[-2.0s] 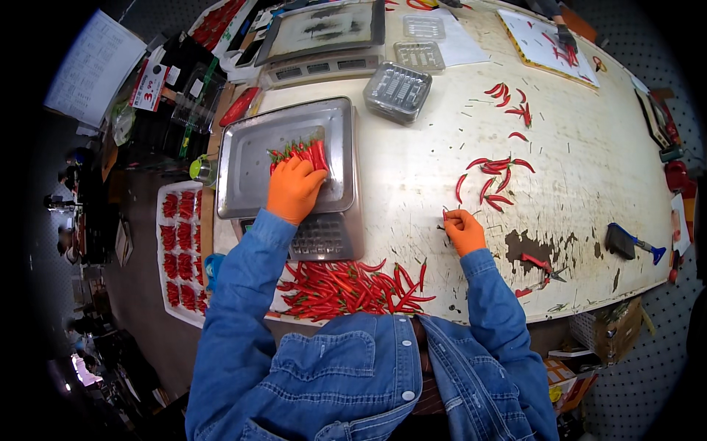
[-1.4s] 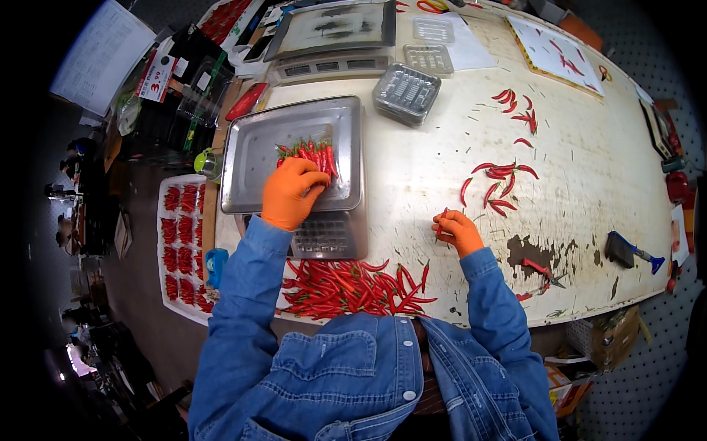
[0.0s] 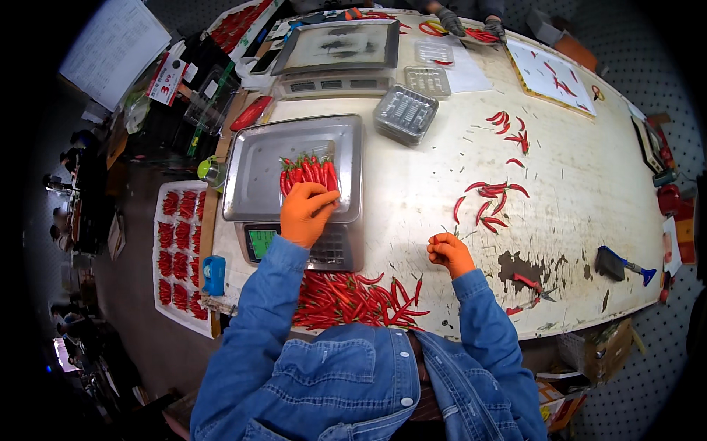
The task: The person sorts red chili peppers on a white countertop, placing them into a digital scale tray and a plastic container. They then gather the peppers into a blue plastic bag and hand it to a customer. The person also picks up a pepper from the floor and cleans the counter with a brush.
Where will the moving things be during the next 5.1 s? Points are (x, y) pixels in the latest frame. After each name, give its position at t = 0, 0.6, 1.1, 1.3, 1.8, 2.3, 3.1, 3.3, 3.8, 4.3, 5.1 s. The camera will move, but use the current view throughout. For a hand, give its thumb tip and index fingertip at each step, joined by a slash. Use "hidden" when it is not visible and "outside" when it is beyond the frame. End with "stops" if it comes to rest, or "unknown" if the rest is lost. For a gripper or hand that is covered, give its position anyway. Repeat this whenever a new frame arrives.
long red chili pepper: (331, 176) (365, 219) (404, 240) (407, 241) (375, 284) hidden hidden hidden hidden hidden hidden
red chili pepper: hidden hidden hidden hidden hidden hidden (336, 222) (305, 177) hidden hidden hidden
curved red chili pepper: (456, 208) (456, 208) (456, 208) (456, 208) (456, 208) (456, 208) (456, 208) (456, 208) (458, 206) (374, 233) hidden
left hand: (333, 205)/(336, 194) (355, 196)/(356, 186) (404, 215)/(405, 203) (412, 219)/(411, 203) (316, 190)/(316, 177) (387, 277)/(392, 262) (344, 228)/(341, 216) (318, 185)/(309, 172) (399, 247)/(399, 231) (377, 237)/(378, 225) (366, 222)/(369, 207)
right hand: (435, 245)/(431, 241) (416, 246)/(408, 243) (405, 258)/(403, 257) (405, 256)/(402, 258) (381, 295)/(389, 289) (386, 286)/(391, 275) (404, 246)/(405, 231) (407, 252)/(407, 239) (457, 210)/(463, 214) (384, 254)/(387, 243) (494, 233)/(495, 225)

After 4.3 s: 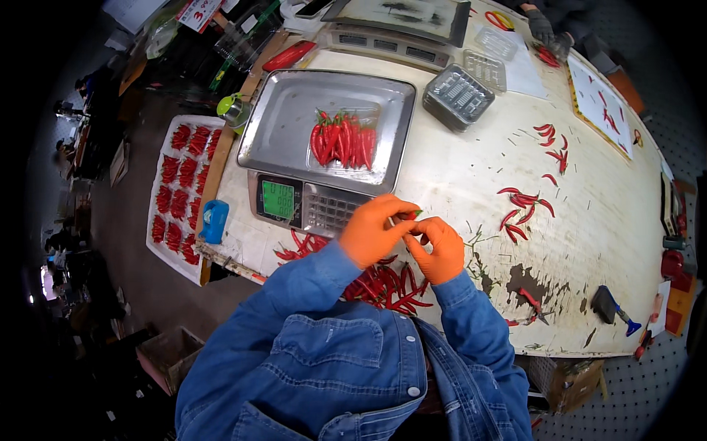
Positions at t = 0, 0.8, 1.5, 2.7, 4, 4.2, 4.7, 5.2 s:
left hand: (408, 220)/(412, 207) (401, 202)/(409, 187) (439, 266)/(446, 256) (321, 145)/(318, 120) (321, 130)/(330, 122) (321, 123)/(334, 118) (275, 136)/(273, 124) (317, 129)/(315, 131)
right hand: (409, 238)/(415, 228) (512, 242)/(515, 233) (519, 239)/(520, 233) (418, 242)/(415, 223) (418, 249)/(416, 233) (421, 250)/(419, 235) (418, 252)/(416, 239) (419, 257)/(418, 244)

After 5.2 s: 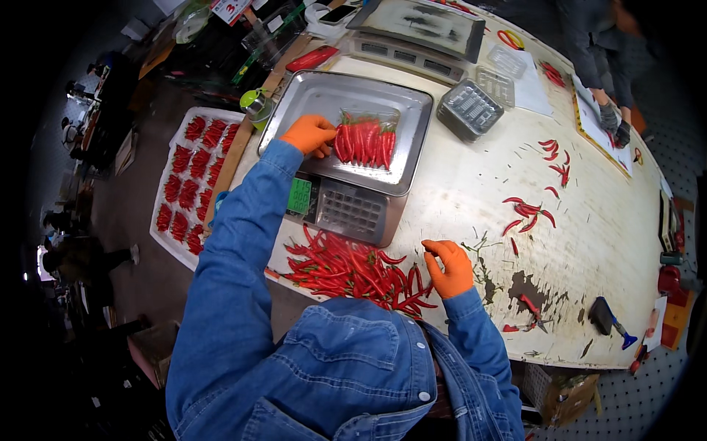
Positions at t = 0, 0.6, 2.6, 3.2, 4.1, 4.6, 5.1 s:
clear plastic tray packed with red chilies: (366, 141) (368, 144) (446, 26) (431, 24) stops
clear ribbed plastic tray: hidden hidden hidden (474, 106) (482, 108) (497, 105) (556, 177)
left hand: (336, 131)/(333, 133) (335, 140)/(334, 140) (473, 52)/(471, 51) (465, 124)/(463, 114) (453, 124)/(458, 122) (479, 93)/(482, 91) (521, 140)/(517, 143)
right hand: (428, 257)/(427, 245) (422, 258)/(423, 247) (541, 303)/(546, 298) (524, 303)/(529, 297) (511, 258)/(515, 250) (508, 262)/(513, 255) (515, 216)/(555, 198)

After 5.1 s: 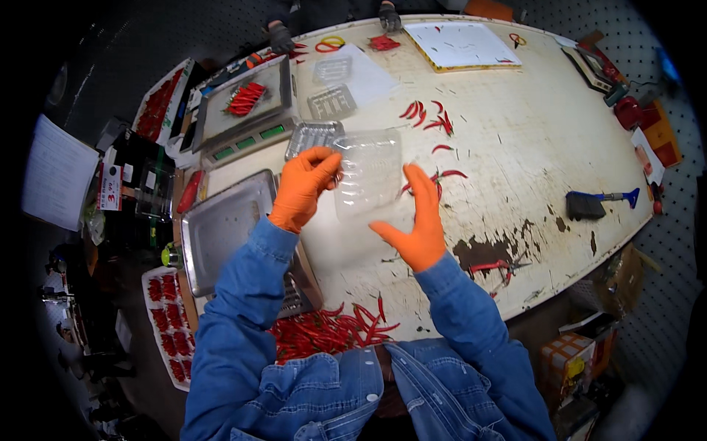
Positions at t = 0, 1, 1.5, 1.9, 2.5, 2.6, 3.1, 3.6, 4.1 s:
clear ribbed plastic tray: (368, 171) (389, 232) (477, 220) (397, 233) (379, 186) stops
red chili pepper: (438, 197) (438, 197) (438, 197) (438, 197) (438, 197) (438, 197) (438, 197) (448, 217) (454, 209)
red chili pepper: (406, 189) (406, 189) (406, 189) (406, 189) (411, 185) (406, 178) (382, 279) hidden hidden
left hand: (335, 156)/(338, 159) (359, 223)/(353, 225) (291, 147)/(302, 141) (299, 138)/(313, 131) (406, 185)/(407, 179) (405, 180)/(406, 175) (382, 282)/(385, 278) (406, 259)/(404, 253) (424, 195)/(424, 192)
right hand: (383, 220)/(412, 172) (448, 219)/(432, 216) (470, 231)/(471, 223) (411, 250)/(404, 249) (449, 216)/(447, 206) (450, 214)/(449, 204) (447, 205)/(450, 196) (447, 206)/(447, 202) (456, 197)/(458, 193)

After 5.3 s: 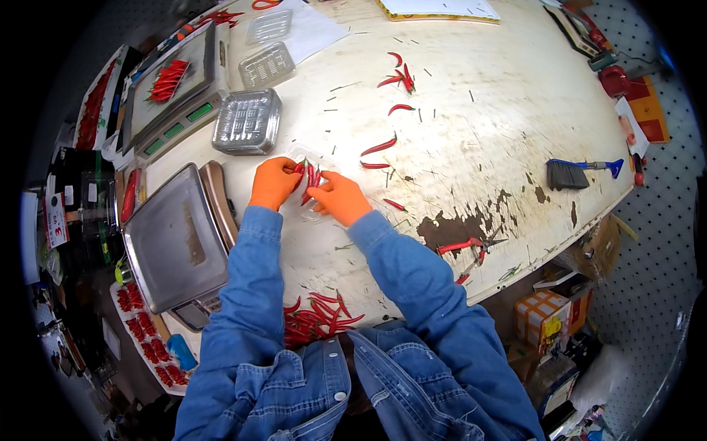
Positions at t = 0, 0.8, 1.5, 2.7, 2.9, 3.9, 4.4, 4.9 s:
curved red chili pepper: (380, 147) (391, 143) (317, 171) hidden hidden hidden hidden hidden
red chili pepper: (374, 165) (404, 181) hidden hidden hidden hidden hidden hidden
small red chili pepper: (400, 107) (400, 107) (400, 107) (391, 116) (392, 122) (400, 168) (367, 182) (351, 221)
red chili pepper with green stem: (408, 77) (408, 77) (408, 77) (408, 77) (408, 77) (384, 139) (369, 178) (359, 217)
small curved red chili pepper: (397, 57) (397, 57) (397, 57) (397, 57) (397, 57) (393, 73) (297, 169) hidden
left hand: (298, 175)/(295, 168) (387, 150)/(387, 142) (299, 169)/(297, 164) (359, 119)/(359, 108) (383, 91)/(384, 83) (384, 74)/(386, 73) (295, 175)/(290, 166) (320, 231)/(322, 226)
right hand: (316, 187)/(323, 174) (411, 172)/(405, 171) (346, 179)/(348, 171) (403, 118)/(401, 116) (413, 105)/(416, 103) (411, 162)/(410, 160) (386, 176)/(379, 172) (370, 207)/(354, 200)

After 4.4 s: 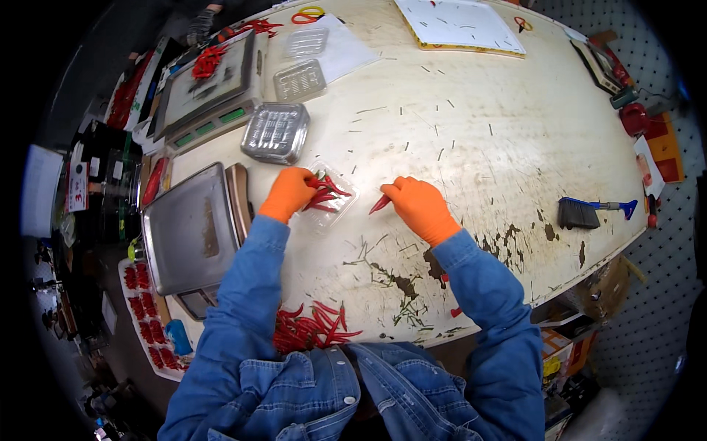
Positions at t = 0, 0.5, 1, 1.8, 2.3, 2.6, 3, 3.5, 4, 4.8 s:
clear ribbed plastic tray: (328, 197) (328, 197) (328, 197) (328, 197) (328, 197) (328, 197) (328, 199) (351, 163) hidden hidden
small red chili pepper: (380, 204) (361, 241) (360, 230) (332, 238) (317, 199) hidden hidden hidden hidden hidden
red chili pepper with green stem: (383, 201) (370, 236) (369, 231) (368, 215) (336, 195) hidden hidden hidden hidden hidden
left hand: (314, 189)/(311, 180) (331, 244)/(334, 240) (363, 238)/(357, 226) (337, 238)/(345, 237) (316, 206)/(313, 196) (300, 218)/(292, 205) (313, 208)/(308, 207) (338, 174)/(333, 170) (337, 132)/(341, 132) (453, 356)/(458, 351)
right hand: (399, 200)/(393, 195) (381, 228)/(367, 220) (395, 225)/(395, 219) (367, 225)/(369, 224) (340, 203)/(346, 193) (364, 225)/(364, 217) (361, 238)/(358, 231) (382, 248)/(379, 243) (369, 254)/(367, 249) (439, 362)/(440, 352)

